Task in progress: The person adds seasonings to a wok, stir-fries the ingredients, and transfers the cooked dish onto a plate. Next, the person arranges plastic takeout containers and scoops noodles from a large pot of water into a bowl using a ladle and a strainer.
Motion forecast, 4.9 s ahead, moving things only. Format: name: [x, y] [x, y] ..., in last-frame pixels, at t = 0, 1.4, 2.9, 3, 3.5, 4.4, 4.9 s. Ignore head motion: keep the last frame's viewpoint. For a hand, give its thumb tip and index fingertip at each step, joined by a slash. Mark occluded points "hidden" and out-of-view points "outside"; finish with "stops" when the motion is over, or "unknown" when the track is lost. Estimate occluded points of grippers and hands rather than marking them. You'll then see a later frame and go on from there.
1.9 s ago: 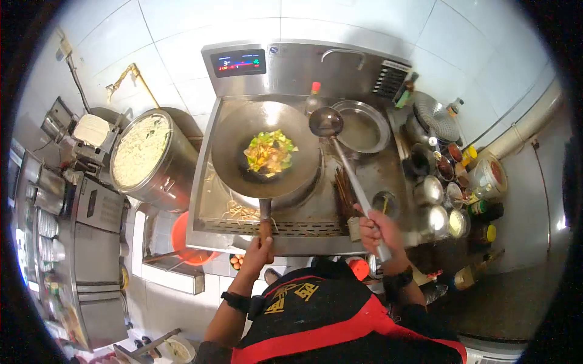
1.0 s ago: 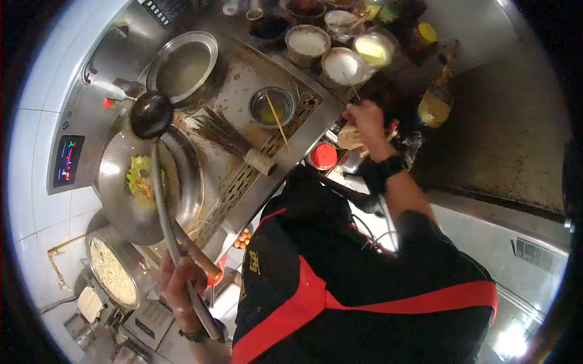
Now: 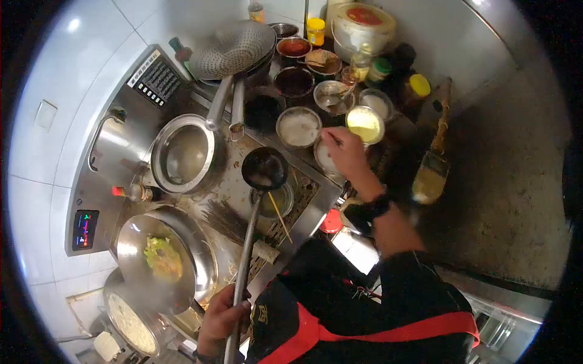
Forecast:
long-handled metal ladle: [250, 241] [291, 185] [250, 171] [250, 172] [263, 167] [270, 161] [282, 158]
small metal seasoning spoon: [319, 135] [374, 129] [346, 89] [342, 93] [346, 105] [356, 94] [338, 99]
left hand: [249, 301]/[247, 296] [279, 244]/[277, 241] [241, 250]/[242, 246] [242, 250]/[242, 245] [256, 231]/[254, 226] [267, 219]/[266, 215] [275, 214]/[268, 218]
right hand: [326, 133]/[326, 132] [388, 129]/[385, 132] [348, 85]/[353, 87] [346, 88]/[349, 89] [360, 96]/[358, 100] [357, 90]/[358, 92] [347, 93]/[350, 94]

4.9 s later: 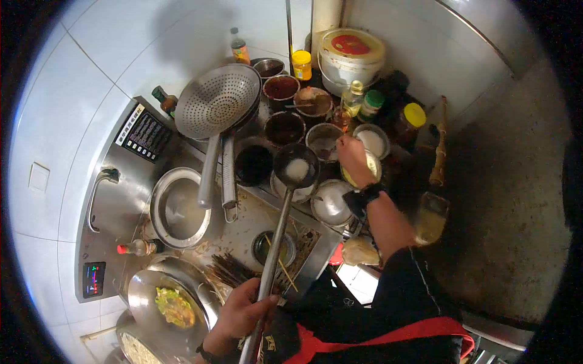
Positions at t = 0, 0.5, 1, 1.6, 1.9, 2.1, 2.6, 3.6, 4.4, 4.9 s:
wok with wooden handle: [169, 311] [169, 311] [169, 311] [168, 319] [168, 321] [168, 321] [167, 319] [167, 318] [168, 318] [169, 327]
long-handled metal ladle: [278, 238] [277, 244] [153, 329] [186, 326] [201, 350] [217, 348] [201, 332] [206, 340] [206, 343] outside
small metal seasoning spoon: [332, 146] [344, 139] hidden hidden hidden hidden hidden hidden hidden hidden
stir-fried green peppers and meat: [175, 307] [175, 307] [175, 307] [175, 307] [180, 325] [181, 327] [176, 316] [182, 322] [184, 324] [179, 344]
left hand: [277, 294]/[271, 295] [278, 297]/[277, 290] outside/[204, 348] outside outside outside outside outside outside outside
right hand: [340, 138]/[343, 138] [352, 135]/[354, 134] outside/[206, 350] [230, 337]/[217, 324] [247, 355]/[231, 347] [263, 354]/[245, 345] [248, 338]/[231, 329] [248, 343]/[233, 334] [244, 345]/[227, 334] outside

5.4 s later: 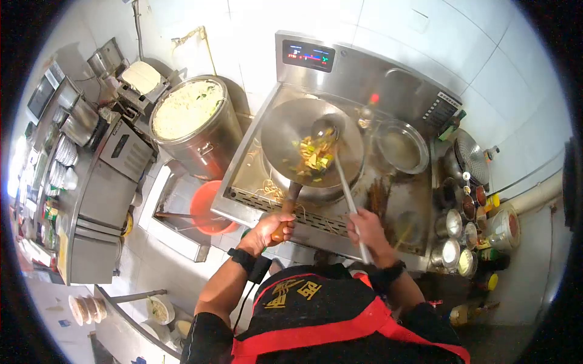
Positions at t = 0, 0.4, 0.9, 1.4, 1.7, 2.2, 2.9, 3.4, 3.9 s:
wok with wooden handle: [312, 143] [314, 142] [314, 143] [313, 143] [312, 143] [313, 143] [313, 143] [313, 143] [295, 153]
long-handled metal ladle: [343, 177] [329, 188] [366, 191] [329, 180] [324, 174] [366, 193] [325, 167] [340, 155] [328, 199]
stir-fried green peppers and meat: [315, 155] [317, 152] [319, 151] [303, 146] [309, 154] [313, 149] [304, 139] [306, 143] [266, 190]
left hand: [294, 214]/[290, 217] [297, 215]/[294, 218] [304, 217]/[302, 219] [306, 217]/[303, 220] [305, 216]/[303, 220] [281, 237]/[291, 246] [282, 236]/[285, 235] [287, 222]/[300, 229] [285, 247]/[282, 252]
right hand: [352, 212]/[346, 211] [353, 224]/[355, 206] [404, 236]/[402, 214] [341, 213]/[343, 203] [334, 207]/[337, 191] [401, 237]/[398, 217] [342, 216]/[346, 197] [346, 208]/[356, 192] [381, 240]/[378, 223]

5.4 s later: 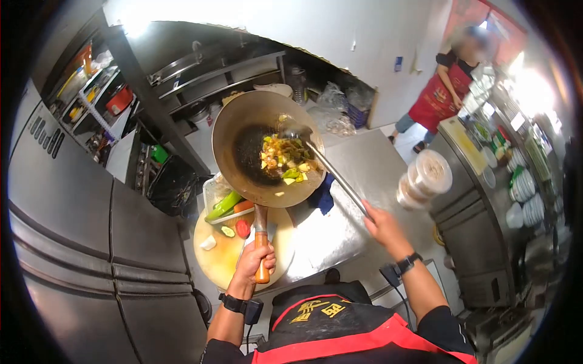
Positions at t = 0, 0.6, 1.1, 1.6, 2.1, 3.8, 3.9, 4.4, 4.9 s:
wok with wooden handle: [269, 149] [263, 143] [262, 133] [264, 125] [263, 120] [391, 267] [395, 330] outside outside
long-handled metal ladle: [330, 169] [325, 162] [331, 169] [320, 169] [324, 181] [389, 309] outside hidden hidden
stir-fried green peppers and meat: [287, 157] [285, 162] [292, 165] [297, 172] stops
left hand: [271, 246]/[268, 245] [283, 233]/[279, 233] [282, 225]/[277, 221] [278, 223]/[273, 219] [278, 218]/[272, 215] [281, 326]/[282, 323] [295, 335]/[293, 332] outside outside
right hand: [365, 219]/[363, 200] [362, 197]/[358, 180] [366, 206]/[362, 188] [358, 209]/[354, 191] [368, 221]/[362, 205] [341, 353]/[342, 355] outside unknown

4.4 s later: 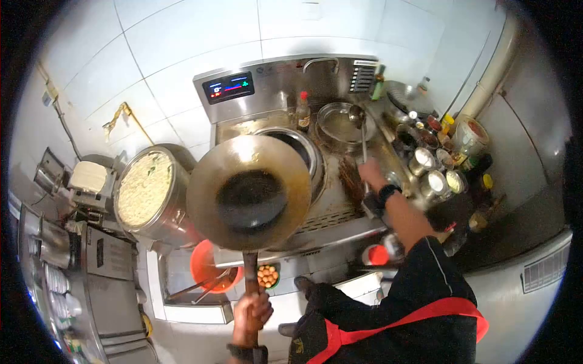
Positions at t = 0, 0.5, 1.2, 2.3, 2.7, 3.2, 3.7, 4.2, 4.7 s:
wok with wooden handle: [249, 193] [273, 163] [267, 160] [267, 160] [267, 160] [267, 160] hidden hidden hidden
long-handled metal ladle: [363, 150] [367, 141] [347, 158] [324, 177] [219, 217] hidden hidden hidden hidden
stack of clear plastic takeout containers: [71, 305] [71, 305] [71, 305] [71, 305] [71, 305] [71, 305] [71, 305] [71, 304] [73, 323]
left hand: [253, 292]/[256, 291] [278, 223]/[279, 227] [237, 301]/[234, 292] outside/[111, 361] outside outside [82, 344]/[77, 339] [70, 311]/[69, 309] [66, 325]/[69, 326]
right hand: [357, 160]/[362, 168] [374, 144]/[378, 149] [357, 188]/[356, 181] [357, 177]/[345, 188] [239, 214]/[236, 213] [140, 349]/[144, 346] [84, 322]/[88, 322] [71, 308]/[73, 306] [65, 317]/[65, 312]

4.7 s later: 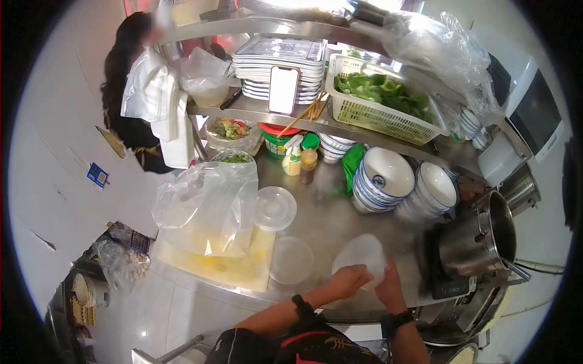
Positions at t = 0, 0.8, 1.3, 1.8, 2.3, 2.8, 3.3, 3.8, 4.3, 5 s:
stack of clear plastic takeout containers: [359, 259] [332, 243] [356, 270] [365, 284] [346, 260] [345, 259] [349, 269] [356, 272] [346, 265] [333, 253]
clear plastic takeout container: hidden [393, 253] [393, 234] stops
clear plastic takeout container: hidden hidden hidden hidden [392, 284] [407, 275] [404, 270] stops
left hand: [370, 279]/[363, 277] [327, 251]/[327, 256] [357, 280]/[350, 284] [358, 282]/[356, 289] [341, 266]/[341, 272] [341, 264]/[343, 270] [343, 272]/[345, 278] [353, 279]/[353, 284] [339, 269]/[344, 274] [339, 280]/[340, 274]
right hand: [383, 265]/[385, 252] [413, 268]/[409, 257] [385, 275]/[390, 255] [378, 294]/[381, 271] [386, 300]/[409, 277] [392, 292]/[417, 280] [400, 291]/[427, 282] [372, 281]/[377, 260] [363, 273]/[362, 255] [361, 263]/[363, 252]

